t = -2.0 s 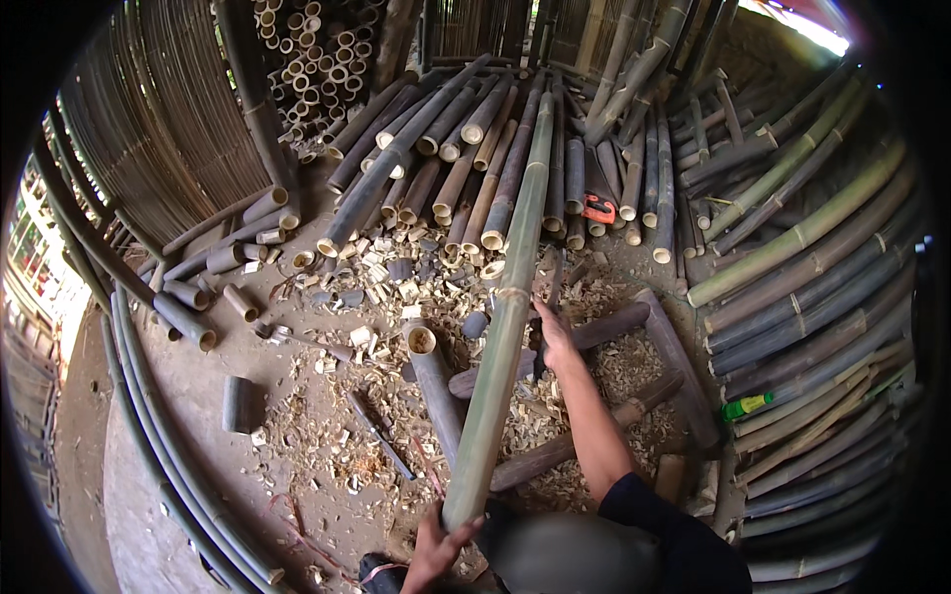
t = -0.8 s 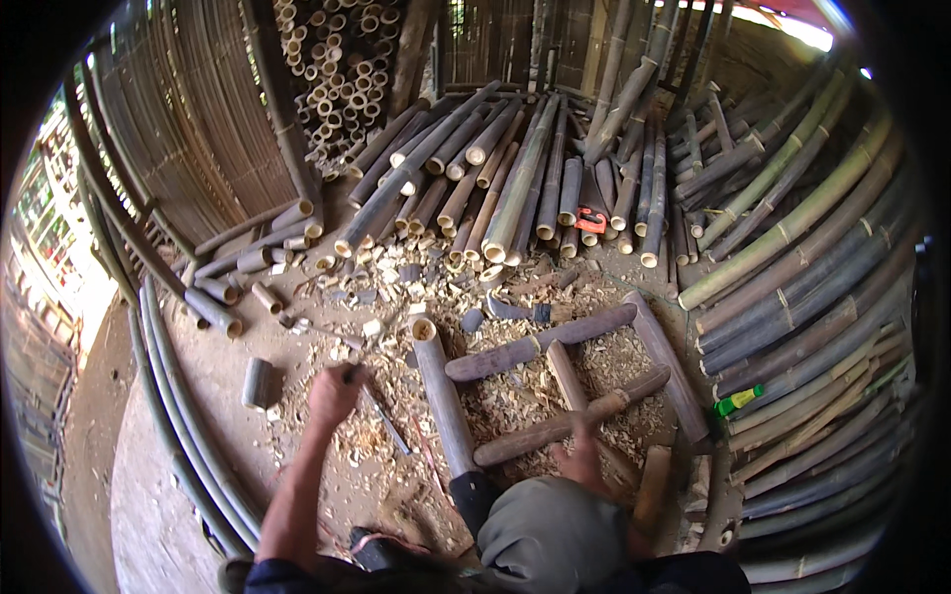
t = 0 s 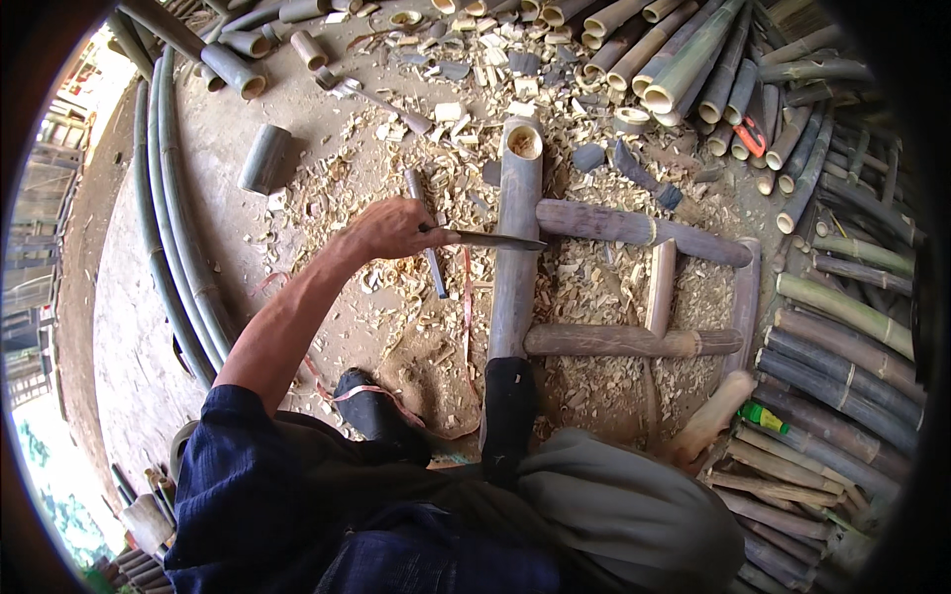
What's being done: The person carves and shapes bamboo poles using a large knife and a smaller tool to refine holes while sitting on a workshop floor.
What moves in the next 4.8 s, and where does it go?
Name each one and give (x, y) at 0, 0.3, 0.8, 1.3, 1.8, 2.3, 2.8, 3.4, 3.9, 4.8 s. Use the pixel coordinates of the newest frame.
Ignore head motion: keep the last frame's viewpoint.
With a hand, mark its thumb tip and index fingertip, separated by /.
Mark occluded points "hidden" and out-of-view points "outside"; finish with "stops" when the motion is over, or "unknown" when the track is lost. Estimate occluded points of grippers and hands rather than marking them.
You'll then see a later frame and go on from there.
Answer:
large knife with dark handle: (475, 239) (490, 247) (491, 247) (486, 247) (492, 244) (493, 247) (501, 229) (468, 307) (469, 308) (459, 303)
pale frayed wooden club mallet: (707, 423) (694, 337) (634, 288) (654, 211) (660, 156) (613, 196) (657, 240) (620, 276) (574, 293) (571, 307)
left hand: (452, 242)/(421, 244) (463, 250)/(428, 247) (465, 248)/(435, 246) (463, 253)/(429, 244) (472, 252)/(436, 243) (474, 253)/(438, 248) (466, 222)/(450, 213) (437, 316)/(426, 299) (426, 304)/(421, 301) (417, 301)/(420, 297)
right hand: (698, 445)/(699, 433) (668, 379)/(683, 354) (631, 386)/(626, 338) (633, 305)/(663, 233) (618, 223)/(649, 172) (585, 238)/(618, 179) (654, 281)/(642, 256) (613, 334)/(621, 282) (594, 359)/(603, 299) (603, 311)/(589, 281)

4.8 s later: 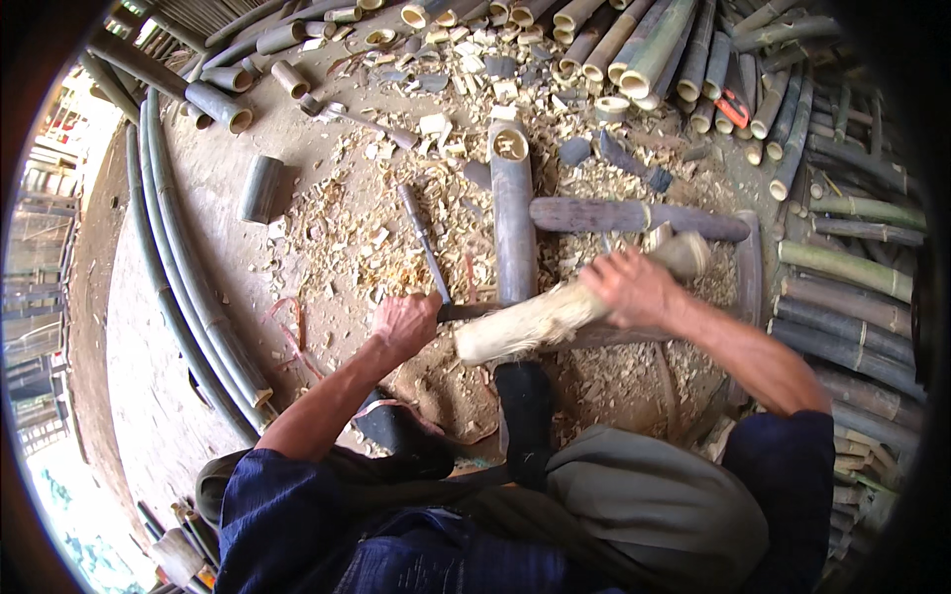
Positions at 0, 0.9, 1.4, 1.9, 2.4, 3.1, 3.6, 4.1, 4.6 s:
large knife with dark handle: (467, 312) (475, 306) (478, 303) (459, 300) (478, 250) (485, 251) (480, 254) (480, 254) (490, 257)
pale frayed wooden club mallet: (576, 303) (582, 304) (575, 386) (573, 292) (656, 228) (626, 232) (641, 147) (642, 113) (615, 148)
left hand: (425, 314)/(427, 310) (431, 310)/(430, 303) (431, 306)/(431, 300) (433, 306)/(429, 292) (449, 266)/(437, 266) (462, 259)/(436, 256) (463, 267)/(430, 262) stops
right hand: (608, 303)/(590, 275) (610, 306)/(597, 275) (590, 339)/(578, 320) (611, 297)/(589, 252) (651, 280)/(655, 231) (625, 291)/(634, 227) (604, 218)/(640, 150) (606, 192)/(619, 135) (579, 243)/(597, 183)

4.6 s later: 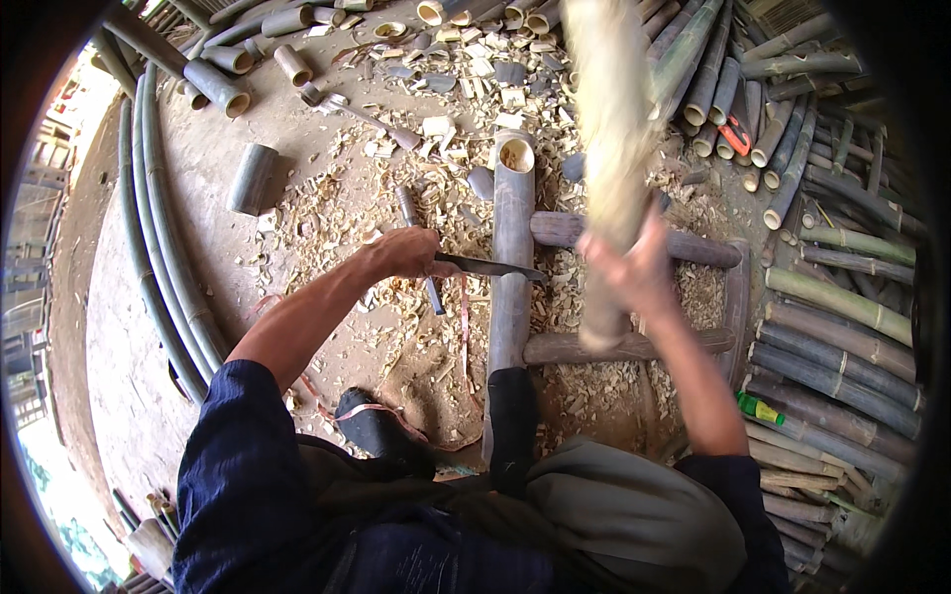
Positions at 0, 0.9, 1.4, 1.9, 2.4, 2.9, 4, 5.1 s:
large knife with dark handle: (477, 266) (466, 326) (465, 314) (467, 314) (459, 314) (464, 308) (451, 270) (450, 288)
pale frayed wooden club mallet: (615, 171) (604, 269) (570, 317) (547, 390) (560, 323) (549, 388) (557, 297) (572, 235)
left hand: (453, 278)/(418, 268) (436, 334)/(426, 315) (418, 317)/(417, 316) (420, 314)/(417, 310) (417, 310)/(418, 304) (447, 320)/(433, 300) (436, 280)/(400, 280) (432, 300)/(411, 296)
right hand: (572, 263)/(593, 203) (599, 316)/(605, 268) (603, 324)/(574, 287) (583, 356)/(562, 325) (594, 323)/(574, 292) (586, 377)/(554, 349) (568, 339)/(580, 281) (569, 290)/(590, 224)

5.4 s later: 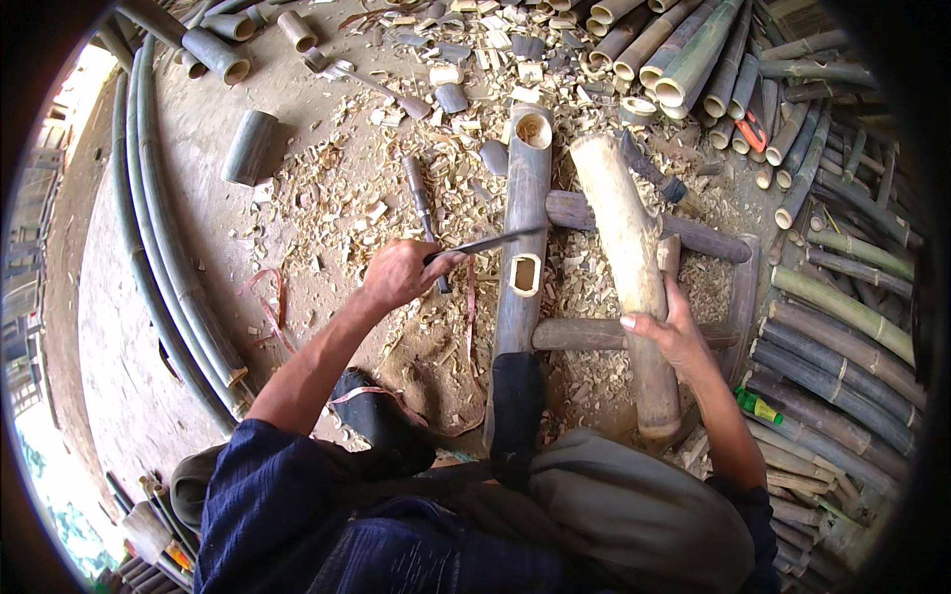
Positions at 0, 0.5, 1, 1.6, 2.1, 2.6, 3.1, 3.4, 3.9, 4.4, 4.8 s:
large knife with dark handle: (477, 247) (489, 251) (488, 250) (491, 250) (462, 299) (459, 296) (465, 292) (465, 287) (473, 238) (463, 257) (462, 288)
pale frayed wooden club mallet: (636, 275) (629, 317) (671, 293) (641, 337) (630, 297) (568, 298) (547, 358) (542, 342) (608, 215) (571, 279) (572, 278)
left hand: (458, 261)/(435, 267) (477, 262)/(439, 257) (469, 262)/(433, 260) (464, 261)/(426, 256) (429, 309)/(420, 292) (416, 292)/(408, 292) (417, 288)/(414, 284) (415, 285)/(413, 279) (445, 254)/(425, 257) (436, 267)/(412, 264) (436, 290)/(413, 278)
right hand: (628, 322)/(641, 266) (629, 364)/(650, 308) (649, 358)/(681, 302) (642, 384)/(665, 327) (620, 344)/(647, 287) (603, 313)/(570, 271) (583, 331)/(551, 300) (577, 331)/(549, 294) (603, 269)/(624, 216) (574, 324)/(595, 253) (585, 324)/(598, 259)

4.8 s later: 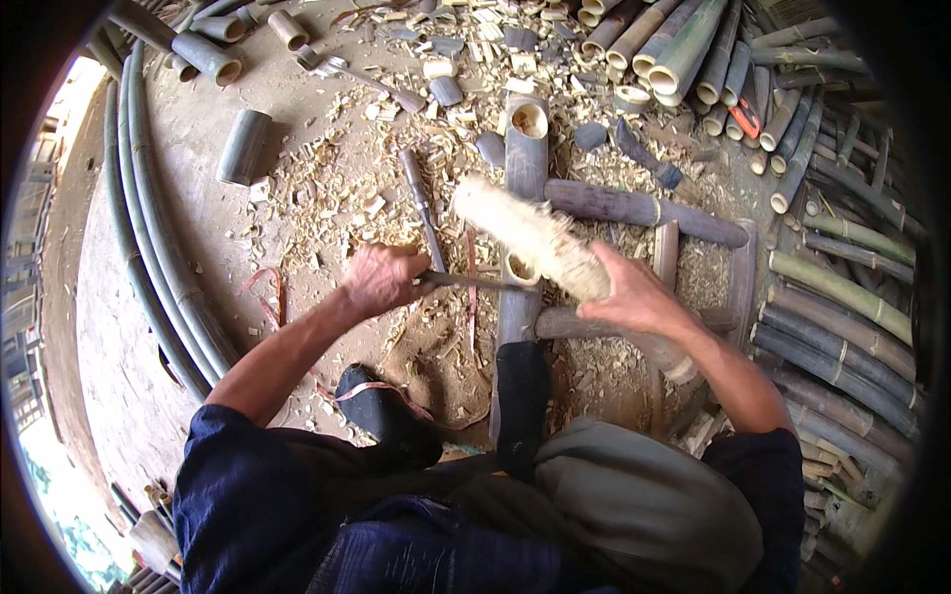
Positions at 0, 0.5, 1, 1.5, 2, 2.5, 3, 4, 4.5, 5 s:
large knife with dark handle: (464, 281) (493, 285) (484, 281) (492, 226) (506, 242) (498, 243) (499, 249) (492, 285) stops
pale frayed wooden club mallet: (574, 267) (574, 321) (578, 303) (625, 216) (634, 276) (648, 283) (637, 309) (651, 294) (647, 324) (655, 307)
left hand: (438, 283)/(414, 272) (445, 285)/(440, 281) (438, 278)/(436, 274) (482, 257)/(467, 255) (484, 253)/(454, 254) (479, 255)/(449, 255) (481, 257)/(451, 259) (459, 289)/(451, 272) (443, 279)/(441, 275) (442, 278)/(444, 272)
right hand: (589, 312)/(599, 248) (607, 329)/(589, 275) (606, 320)/(588, 270) (642, 273)/(652, 223) (633, 323)/(651, 271) (648, 332)/(667, 279) (641, 345)/(659, 297) (650, 343)/(667, 288) (674, 342)/(666, 292) (677, 333)/(672, 285)

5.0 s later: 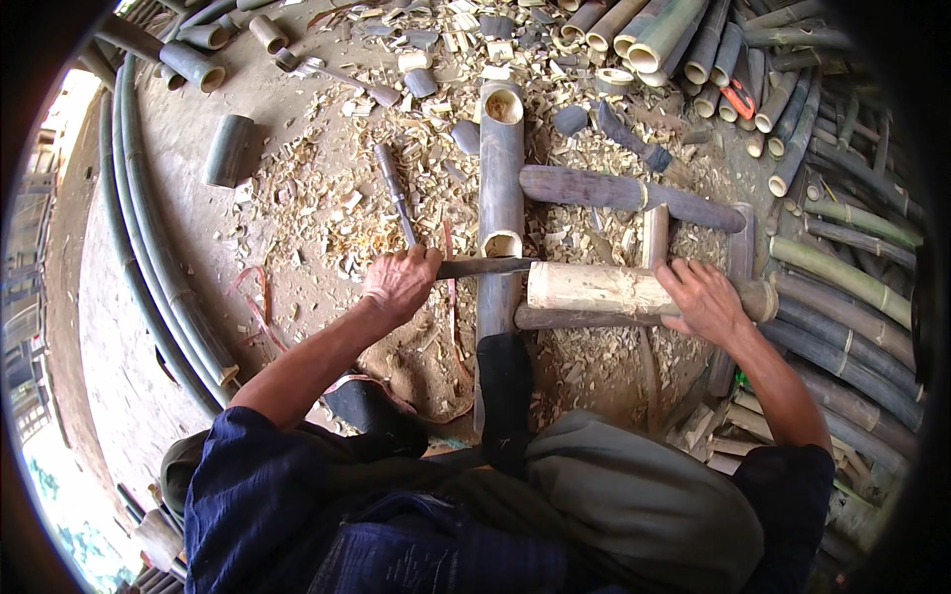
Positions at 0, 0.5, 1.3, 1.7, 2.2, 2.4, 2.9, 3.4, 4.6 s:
large knife with dark handle: (473, 267) (464, 218) (460, 237) (455, 241) (445, 271) (450, 266) (449, 264) (358, 139) (334, 148)
pale frayed wooden club mallet: (643, 293) (643, 255) (553, 248) (541, 271) (534, 254) (552, 269) (530, 299) (534, 374) hidden
left hand: (422, 269)/(424, 263) (446, 243)/(428, 246) (423, 245)/(408, 243) (421, 246)/(404, 244) (393, 274)/(394, 261) (395, 266)/(395, 260) (396, 256)/(396, 250) (340, 182)/(328, 170) (276, 230)/(272, 236)
right hand: (669, 319)/(660, 269) (651, 301)/(666, 245) (554, 297)/(574, 251) (547, 301)/(561, 243) (554, 303)/(548, 228) (576, 297)/(540, 247) (558, 313)/(523, 269) (557, 396)/(550, 341) (581, 437)/(587, 435)

